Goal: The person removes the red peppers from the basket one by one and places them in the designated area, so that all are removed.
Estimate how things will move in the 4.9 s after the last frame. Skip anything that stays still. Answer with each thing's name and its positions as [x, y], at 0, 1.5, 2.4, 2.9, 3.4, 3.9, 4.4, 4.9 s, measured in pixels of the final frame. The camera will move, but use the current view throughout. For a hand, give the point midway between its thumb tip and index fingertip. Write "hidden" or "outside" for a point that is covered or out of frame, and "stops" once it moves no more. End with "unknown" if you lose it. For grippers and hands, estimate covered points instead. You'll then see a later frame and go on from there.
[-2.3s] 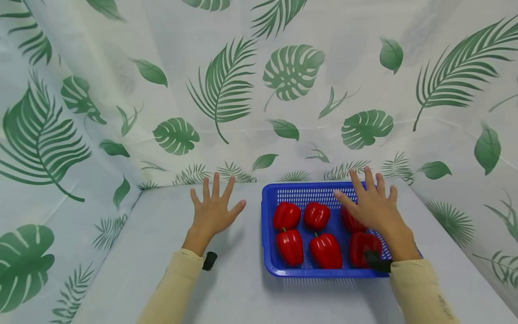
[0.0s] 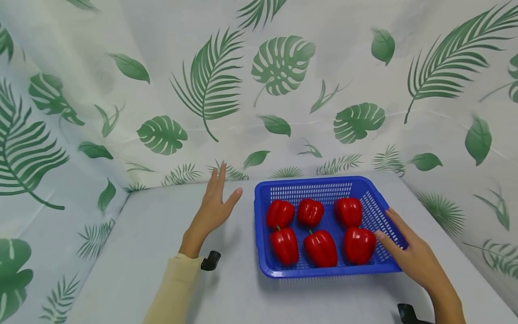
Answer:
red bell pepper: [280, 214] [280, 214] [280, 214] [287, 213] [293, 214] [295, 216] [297, 212] [299, 207]
left hand: [242, 176] [286, 168] [302, 190] [303, 203] [305, 207] [307, 208] [308, 202] [309, 195]

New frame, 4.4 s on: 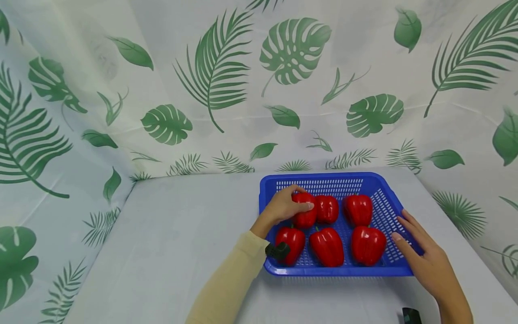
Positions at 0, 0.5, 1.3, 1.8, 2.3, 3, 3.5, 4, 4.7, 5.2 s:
red bell pepper: [303, 210] [307, 204] [289, 197] [276, 196] [262, 195] [245, 195] [239, 200] [239, 204] stops
left hand: [316, 199] [318, 192] [297, 184] [283, 183] [269, 182] [250, 183] [244, 189] [245, 194] stops

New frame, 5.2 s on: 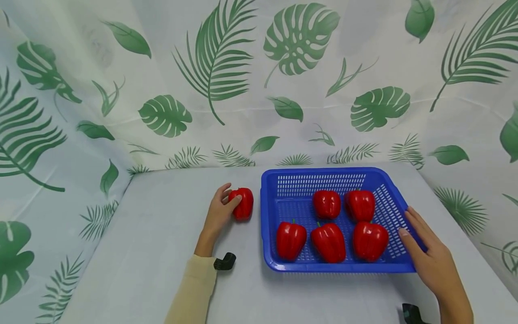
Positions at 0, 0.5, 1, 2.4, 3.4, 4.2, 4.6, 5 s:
red bell pepper: [291, 240] [291, 240] [291, 240] [291, 240] [291, 240] [303, 245] [313, 243] [314, 240]
left hand: [244, 190] [235, 178] [238, 165] [301, 162] [314, 196] [323, 230] [323, 237] [324, 234]

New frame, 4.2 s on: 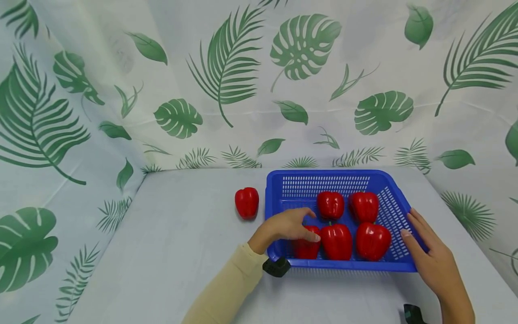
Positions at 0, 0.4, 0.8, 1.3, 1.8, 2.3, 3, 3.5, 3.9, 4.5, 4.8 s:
red bell pepper: [306, 243] [315, 242] [317, 239] [316, 233] [315, 227] [305, 220] [284, 216] [265, 214] [252, 217] [246, 228] [245, 234]
left hand: [325, 229] [325, 236] [326, 233] [326, 224] [325, 216] [316, 207] [293, 203] [271, 202] [258, 207] [252, 220] [252, 225]

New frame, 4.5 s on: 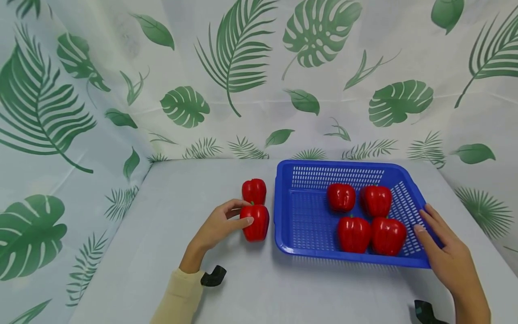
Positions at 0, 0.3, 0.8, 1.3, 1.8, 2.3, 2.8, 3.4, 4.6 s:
left hand: [260, 213] [260, 218] [262, 223] [260, 222] [240, 185] [249, 161] [277, 149] [307, 144] [351, 156]

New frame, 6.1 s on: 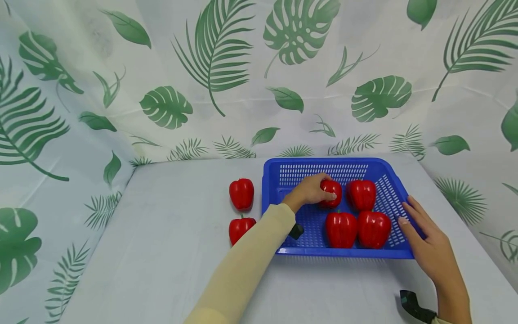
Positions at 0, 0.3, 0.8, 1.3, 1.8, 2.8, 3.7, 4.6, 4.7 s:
red bell pepper: [329, 193] [328, 193] [329, 190] [327, 184] [316, 177] [274, 168] [230, 177] [215, 191] [215, 192]
left hand: [341, 189] [338, 187] [339, 184] [337, 176] [325, 167] [282, 159] [239, 170] [223, 185] [224, 186]

